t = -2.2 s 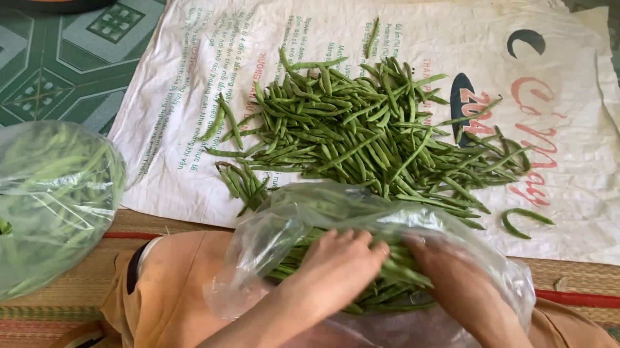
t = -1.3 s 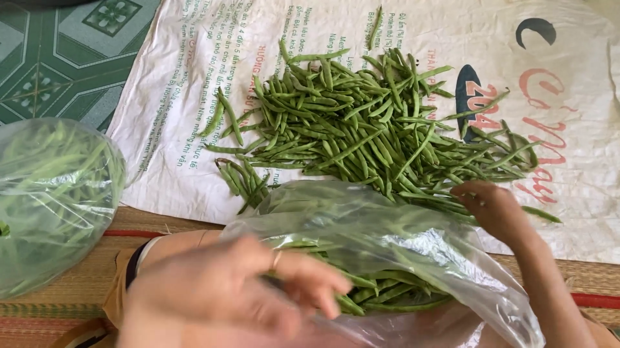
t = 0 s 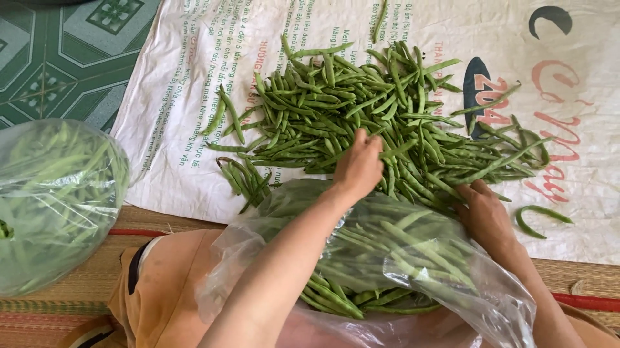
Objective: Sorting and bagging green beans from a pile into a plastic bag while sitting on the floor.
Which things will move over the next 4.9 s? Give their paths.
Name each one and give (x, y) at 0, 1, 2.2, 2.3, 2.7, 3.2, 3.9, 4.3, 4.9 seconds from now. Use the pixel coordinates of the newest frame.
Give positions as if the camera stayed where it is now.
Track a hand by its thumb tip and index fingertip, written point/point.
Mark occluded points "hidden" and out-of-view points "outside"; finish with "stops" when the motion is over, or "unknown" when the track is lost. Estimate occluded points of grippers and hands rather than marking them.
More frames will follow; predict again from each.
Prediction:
handful of green beans: (455, 195) (497, 179) (461, 197) (447, 204) (441, 184) (485, 187) (432, 190) (491, 162) (357, 258)
handful of green beans: hidden hidden (403, 152) (403, 145) (392, 159) (398, 168) (393, 181) (463, 332) hidden
left hand: (374, 154)/(380, 149) (355, 160)/(359, 140) (384, 136)/(409, 125) (382, 131)/(411, 120) (385, 144)/(382, 145) (388, 149)/(401, 147) (371, 163)/(372, 171) (407, 320)/(412, 313) (321, 228)/(324, 197)
right hand: (457, 207)/(457, 189) (488, 187)/(503, 200) (466, 215)/(463, 203) (461, 219)/(452, 202) (444, 204)/(449, 189) (483, 203)/(486, 201) (418, 206)/(427, 194) (475, 179)/(478, 185) (384, 281)/(378, 248)

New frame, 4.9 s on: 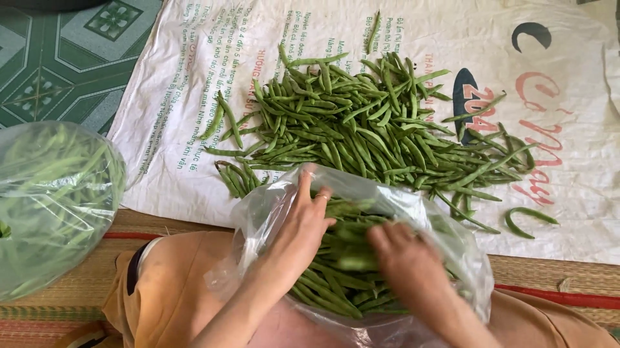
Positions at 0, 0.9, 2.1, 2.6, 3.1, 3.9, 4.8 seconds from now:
clear plastic bag of beans: (358, 259) (366, 275) (372, 266) stops
handful of green beans: hidden hidden hidden (402, 132) (382, 133) (381, 124) (435, 149)
left hand: (325, 216)/(327, 187) (200, 343)/(279, 203) (351, 153)/(356, 148) (341, 158)/(346, 154) (351, 144)/(366, 135) (352, 183)/(363, 179) (341, 156)/(340, 156)
right hand: (382, 269)/(377, 237) (543, 339)/(491, 240) (379, 152)/(375, 134) (392, 158)/(393, 145) (370, 147)/(378, 141) (379, 144)/(380, 136) (430, 162)/(440, 146)

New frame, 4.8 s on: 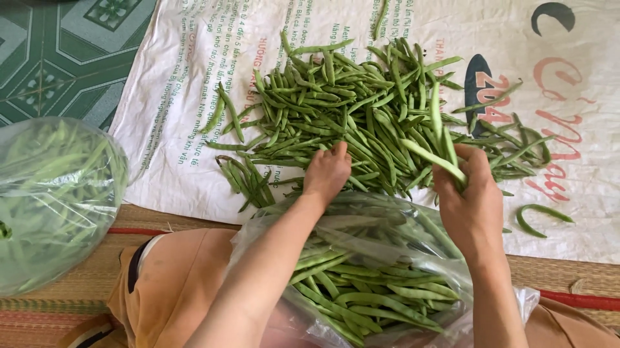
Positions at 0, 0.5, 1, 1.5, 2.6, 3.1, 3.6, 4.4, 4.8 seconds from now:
clear plastic bag of beans: (373, 274) (373, 274) (386, 286) (368, 292) stops
handful of green beans: (442, 155) (372, 314) (402, 266) hidden hidden hidden hidden hidden hidden
handful of green beans: (343, 140) (361, 170) (365, 280) hidden hidden hidden hidden hidden hidden
handful of green beans: hidden hidden hidden hidden hidden (365, 155) (380, 144) (366, 142) (381, 150)
left hand: (340, 157)/(339, 157) (368, 200)/(382, 188) (353, 323)/(371, 268) (300, 172)/(310, 166) (344, 186)/(353, 168) (347, 187)/(344, 186) (358, 181)/(367, 176) (360, 184)/(361, 180) (360, 179)/(363, 179)
right hand: (437, 169)/(448, 151) (409, 336)/(382, 299) (426, 288)/(412, 252) (419, 258)/(392, 232) (383, 163)/(388, 151) (361, 167)/(369, 158) (395, 154)/(393, 139) (372, 155)/(376, 141) (391, 166)/(402, 154)

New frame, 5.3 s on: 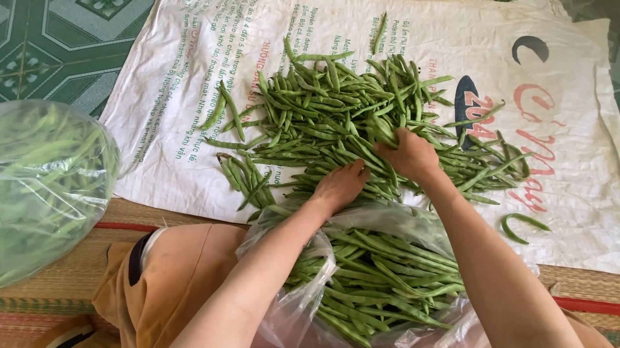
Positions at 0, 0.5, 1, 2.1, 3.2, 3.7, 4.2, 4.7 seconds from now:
handful of green beans: (385, 135) (375, 136) (482, 187) hidden hidden hidden hidden hidden
handful of green beans: hidden hidden hidden hidden (362, 153) (379, 137) (364, 153) (363, 158)
left hand: (348, 183)/(357, 176) (354, 177)/(362, 174) (431, 334)/(447, 325) (345, 170)/(356, 166) (358, 183)/(361, 186) (364, 181)/(368, 181) (358, 183)/(357, 169) (357, 183)/(358, 181)
right hand: (384, 145)/(397, 142) (369, 151)/(382, 147) (446, 206)/(438, 215) (373, 162)/(390, 152) (371, 175)/(370, 156) (380, 148)/(388, 139) (373, 166)/(371, 160) (372, 168)/(379, 157)

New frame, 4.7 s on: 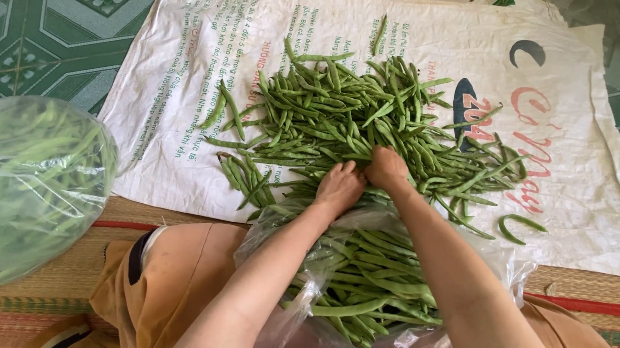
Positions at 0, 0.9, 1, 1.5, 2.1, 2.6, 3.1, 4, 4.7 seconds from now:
handful of green beans: (362, 159) (396, 308) (386, 282) hidden hidden hidden hidden hidden hidden
handful of green beans: hidden (312, 291) (293, 267) hidden hidden hidden hidden hidden hidden
handful of green beans: hidden hidden hidden hidden hidden hidden (369, 146) (383, 147) (369, 148)
left hand: (357, 183)/(358, 181) (370, 310)/(374, 299) (339, 289)/(336, 274) (331, 307)/(310, 236) (359, 147)/(357, 146) (350, 174)/(349, 172) (350, 187)/(348, 186) (357, 184)/(368, 178) (364, 181)/(368, 177)
right hand: (371, 169)/(378, 158) (424, 332)/(410, 305) (420, 312)/(406, 274) (402, 291)/(414, 252) (375, 156)/(366, 150) (365, 171)/(372, 157) (371, 162)/(374, 159) (393, 162)/(404, 154) (374, 168)/(383, 158)

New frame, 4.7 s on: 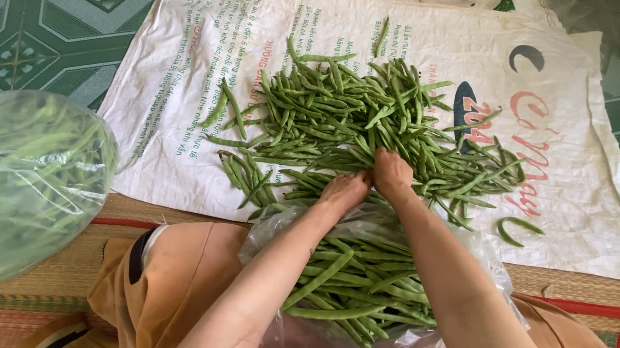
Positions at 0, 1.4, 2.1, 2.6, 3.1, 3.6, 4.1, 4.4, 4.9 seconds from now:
handful of green beans: (370, 150) (405, 116) (397, 282) (404, 276) hidden hidden hidden hidden hidden
handful of green beans: hidden (351, 166) (360, 136) (369, 285) hidden hidden hidden hidden hidden
left hand: (366, 182)/(369, 179) (348, 170)/(339, 166) (378, 170)/(374, 142) (352, 287)/(371, 247) (306, 192)/(310, 181) (295, 164)/(306, 151) (314, 174)/(315, 170) (297, 166)/(298, 152) (308, 169)/(303, 162)
right hand: (375, 170)/(383, 160) (395, 141)/(397, 148) (403, 301)/(409, 269) (423, 324)/(410, 264) (327, 234)/(319, 217) (351, 181)/(352, 174) (350, 183)/(351, 177) (353, 172)/(352, 157) (347, 164)/(349, 142)

